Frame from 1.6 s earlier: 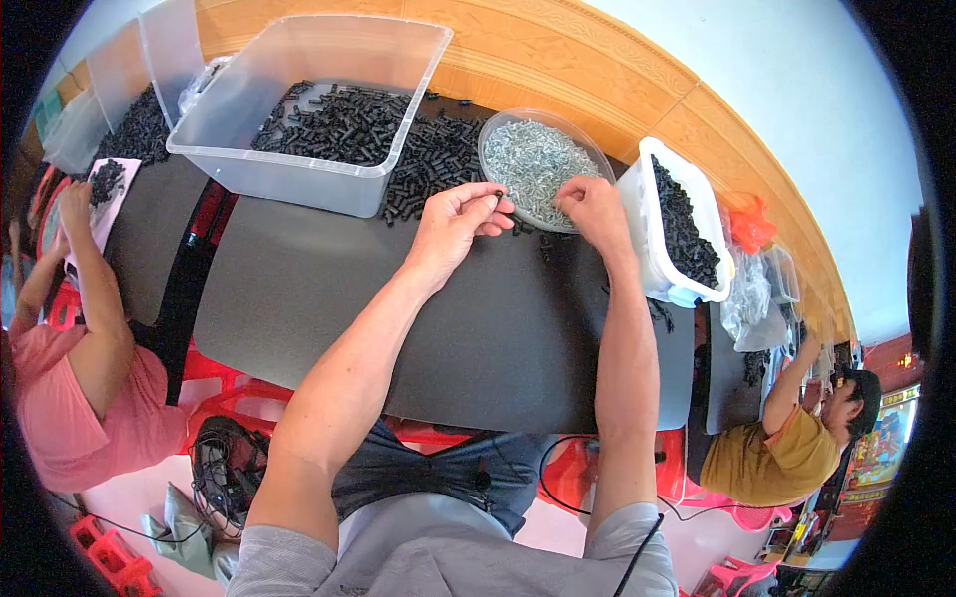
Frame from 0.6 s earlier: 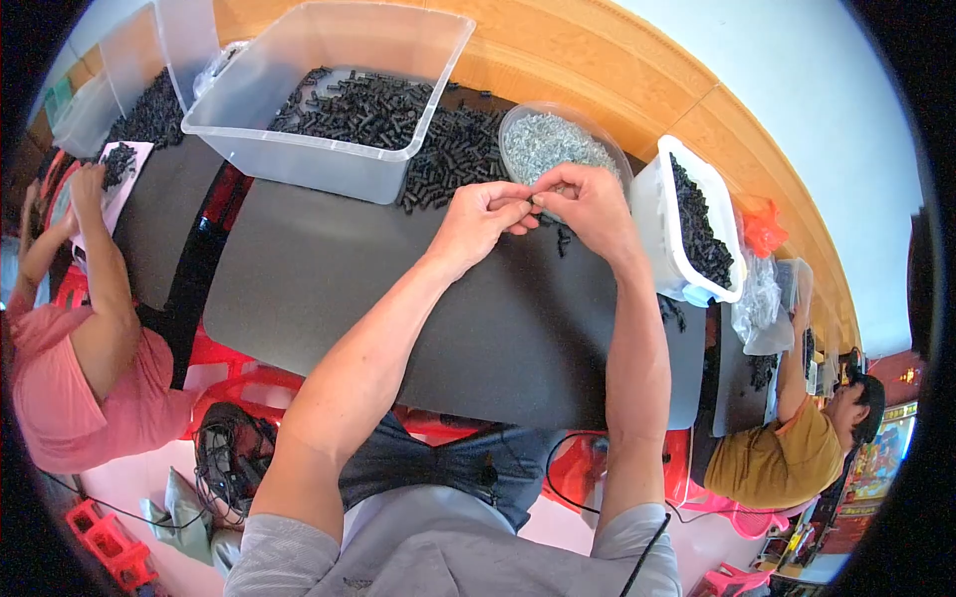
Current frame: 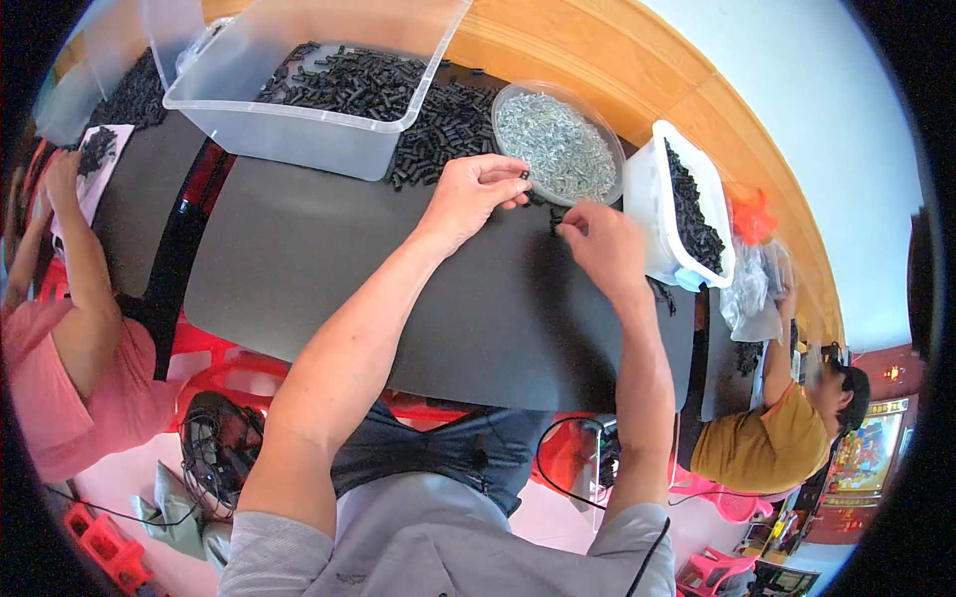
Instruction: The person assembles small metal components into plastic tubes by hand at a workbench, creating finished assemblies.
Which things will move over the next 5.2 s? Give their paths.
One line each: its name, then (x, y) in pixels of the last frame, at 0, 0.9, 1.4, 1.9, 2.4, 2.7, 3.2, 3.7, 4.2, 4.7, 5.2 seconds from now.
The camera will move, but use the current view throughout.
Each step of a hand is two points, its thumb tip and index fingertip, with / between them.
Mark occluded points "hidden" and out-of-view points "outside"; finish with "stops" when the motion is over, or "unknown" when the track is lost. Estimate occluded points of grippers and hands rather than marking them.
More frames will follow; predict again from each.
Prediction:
small black plastic tube: (557, 219) (535, 175) (533, 178) (529, 187) (534, 165) (538, 173) (531, 185) (529, 183) (527, 189) (530, 184) (532, 179)
left hand: (523, 180)/(526, 169) (528, 188)/(530, 179) (526, 190)/(527, 182) (524, 190)/(526, 183) (523, 178)/(520, 159) (531, 189)/(530, 154) (534, 203)/(544, 166) (535, 204)/(541, 164) (532, 208)/(537, 166) (538, 207)/(541, 174) (535, 197)/(534, 163)
right hand: (564, 229)/(570, 227) (548, 174)/(544, 166) (547, 173)/(541, 167) (537, 175)/(532, 172) (549, 170)/(543, 164) (538, 178)/(533, 174) (538, 183)/(534, 191) (534, 179)/(529, 184) (530, 181)/(527, 191) (537, 192)/(537, 205) (540, 185)/(539, 190)

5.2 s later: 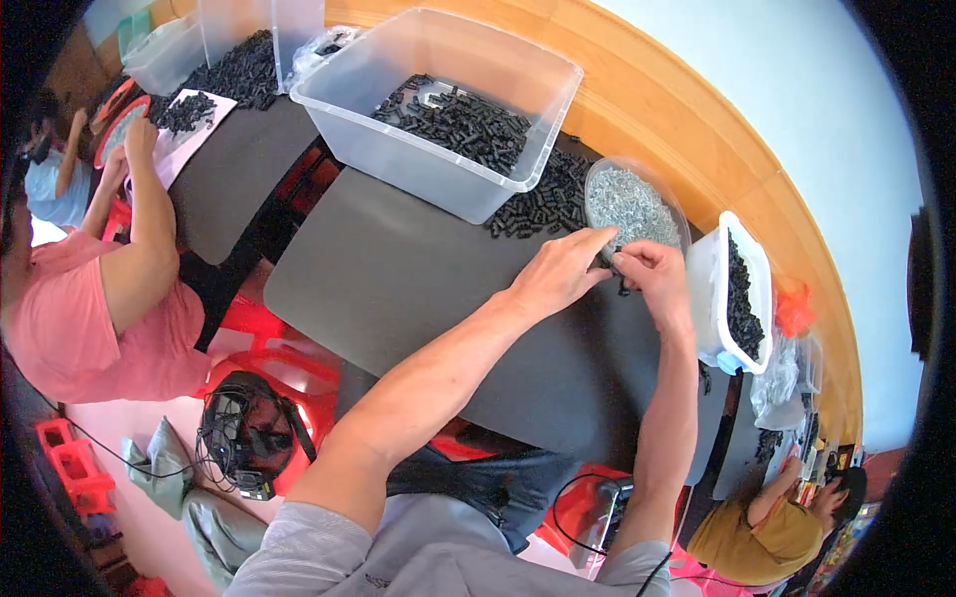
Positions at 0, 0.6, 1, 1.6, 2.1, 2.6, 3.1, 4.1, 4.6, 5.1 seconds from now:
small black plastic tube: hidden hidden hidden hidden hidden (597, 293) (597, 275) (595, 238) (596, 245) (599, 249)
small silver metal component: hidden hidden hidden hidden hidden hidden hidden hidden (639, 238) (608, 247)
left hand: (611, 267)/(616, 237) (587, 255)/(593, 245) (591, 281)/(600, 267) (580, 270)/(597, 267) (579, 269)/(594, 261) (583, 264)/(594, 257) (601, 281)/(602, 270) (593, 247)/(594, 238) (591, 253)/(595, 244) (596, 258)/(597, 247)
right hand: (617, 257)/(615, 261) (624, 173)/(621, 166) (639, 283)/(637, 275) (623, 295)/(625, 278) (611, 295)/(614, 281) (602, 299)/(605, 284) (614, 287)/(621, 277) (646, 245)/(643, 238) (643, 242)/(642, 238) (618, 252)/(618, 242)

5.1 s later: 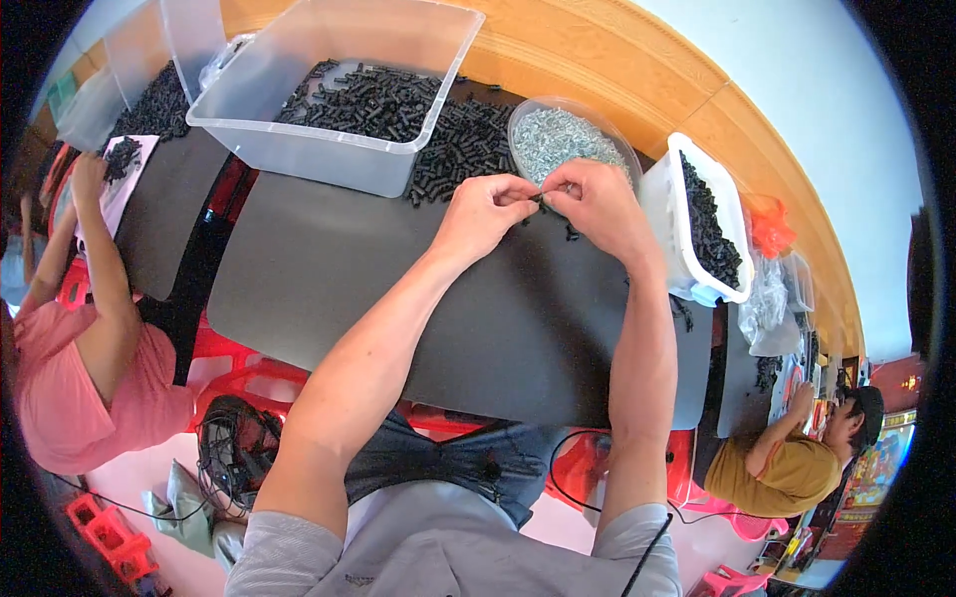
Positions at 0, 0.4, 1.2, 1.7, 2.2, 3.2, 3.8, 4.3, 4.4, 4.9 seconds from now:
small black plastic tube: (535, 197) (508, 162) (510, 163) (530, 179) (531, 181) (529, 189) (526, 189) (530, 195) (526, 193) (525, 185)
small black plastic tube: hidden hidden hidden (534, 171) (534, 175) (531, 188) (529, 186) (533, 193) (529, 191) (527, 181)
left hand: (532, 207)/(533, 195) (507, 170)/(506, 158) (509, 168)/(508, 160) (528, 185)/(530, 176) (528, 184)/(530, 178) (529, 205)/(535, 165) (531, 201)/(530, 174) (536, 202)/(534, 176) (532, 202)/(530, 175) (529, 208)/(529, 169)
right hand: (554, 196)/(552, 186) (546, 203)/(532, 200) (531, 210)/(522, 206) (542, 169)/(536, 160) (540, 172)/(533, 162) (534, 175)/(545, 168) (531, 190)/(542, 184) (539, 191)/(546, 186) (536, 192)/(543, 187) (532, 186)/(536, 176)

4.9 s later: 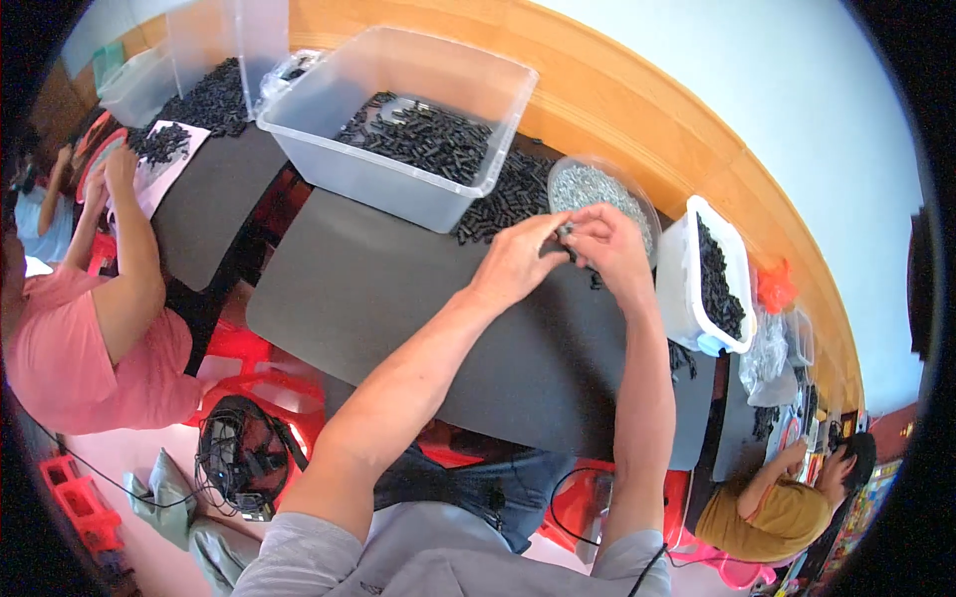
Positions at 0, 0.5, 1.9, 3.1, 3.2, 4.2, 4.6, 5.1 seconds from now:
left hand: (563, 255)/(566, 220) (546, 231)/(554, 215) (564, 272)/(576, 262) (566, 256)/(565, 244) stops
right hand: (570, 236)/(573, 227) (595, 169)/(591, 145) (614, 281)/(622, 282) (611, 240)/(610, 233) (610, 239)/(609, 232) (598, 237)/(593, 231) (590, 243)/(587, 234) (615, 229)/(611, 221)

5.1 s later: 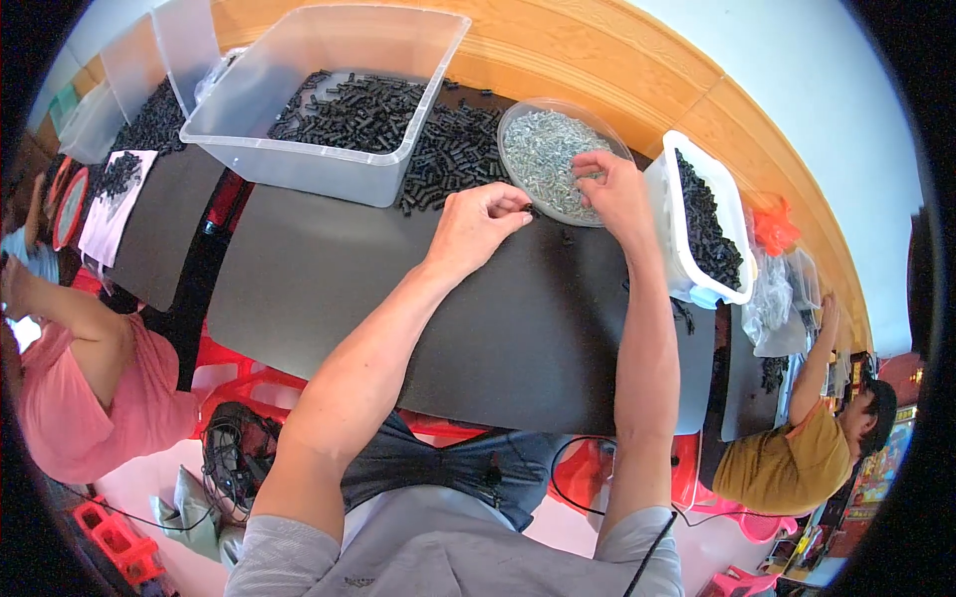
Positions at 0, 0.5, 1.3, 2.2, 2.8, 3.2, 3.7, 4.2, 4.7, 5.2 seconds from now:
small black plastic tube: hidden hidden hidden hidden hidden hidden (566, 239) (563, 244) (560, 209) (536, 197)
right hand: (580, 177)/(576, 169) (570, 195)/(564, 189) (587, 175)/(583, 164) (576, 173)/(569, 163) (538, 188)/(529, 177) (542, 183)/(534, 174) (590, 240)/(585, 230) (573, 249)/(576, 242) (569, 210)/(566, 199) (548, 197)/(543, 188)

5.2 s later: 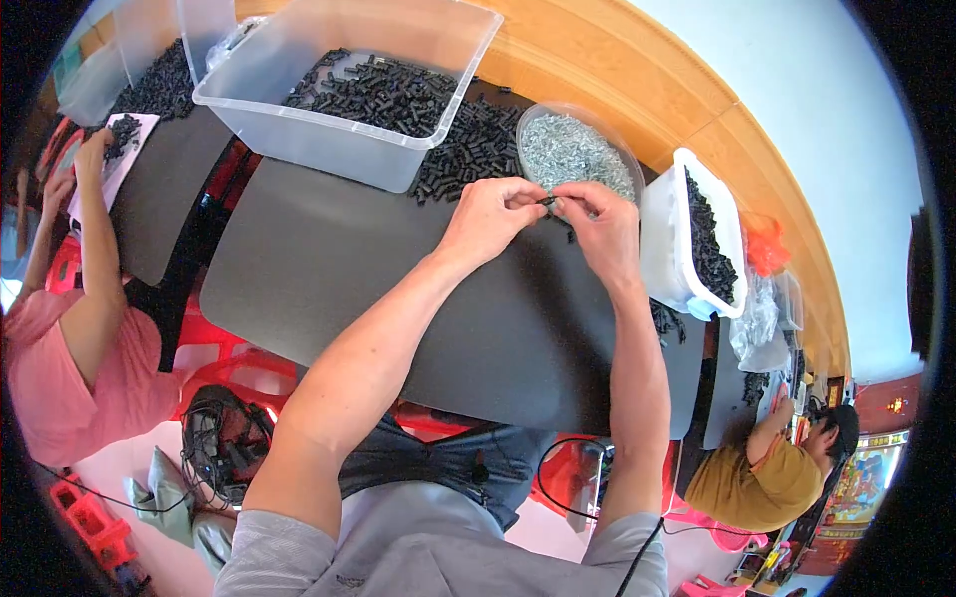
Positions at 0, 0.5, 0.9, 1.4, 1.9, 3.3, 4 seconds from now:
left hand: (538, 209)/(539, 197) (542, 212)/(545, 205) (540, 215)/(543, 209) (541, 204)/(544, 192) (550, 232)/(566, 193) (555, 230)/(559, 198) (554, 232)/(558, 203)
right hand: (563, 200)/(558, 190) (565, 203)/(559, 193) (563, 208)/(555, 198) (568, 197)/(566, 183) (558, 206)/(552, 207) (554, 212)/(547, 219) (555, 219)/(552, 224)

